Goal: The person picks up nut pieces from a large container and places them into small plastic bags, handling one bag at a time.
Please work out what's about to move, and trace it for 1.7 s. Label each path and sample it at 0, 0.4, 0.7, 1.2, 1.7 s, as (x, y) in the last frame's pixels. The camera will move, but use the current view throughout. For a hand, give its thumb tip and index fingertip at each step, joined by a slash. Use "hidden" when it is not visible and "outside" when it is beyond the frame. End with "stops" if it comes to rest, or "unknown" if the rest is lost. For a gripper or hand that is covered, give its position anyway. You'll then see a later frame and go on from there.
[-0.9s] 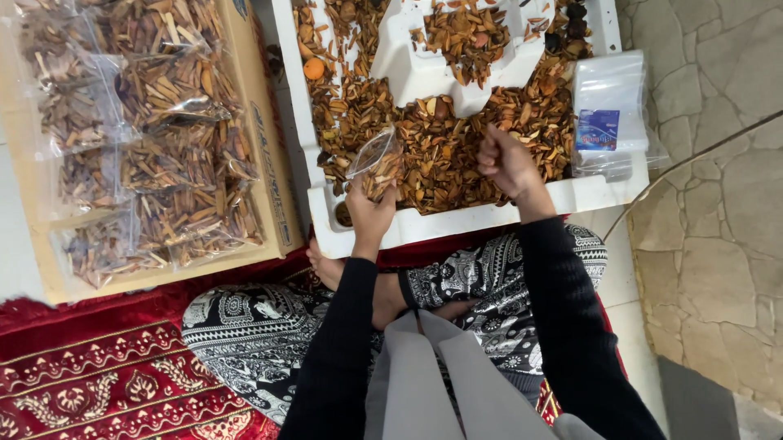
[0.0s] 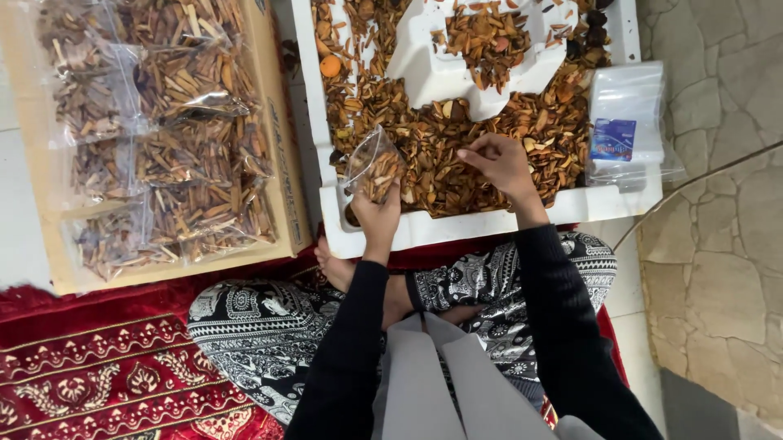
small handful of brown nut pieces: (488, 152) (478, 157) (470, 161) (458, 168) hidden
right hand: (461, 155)/(468, 152) (437, 154)/(435, 156) (425, 155)/(427, 157) (459, 147)/(460, 156) (435, 156)/(438, 157)

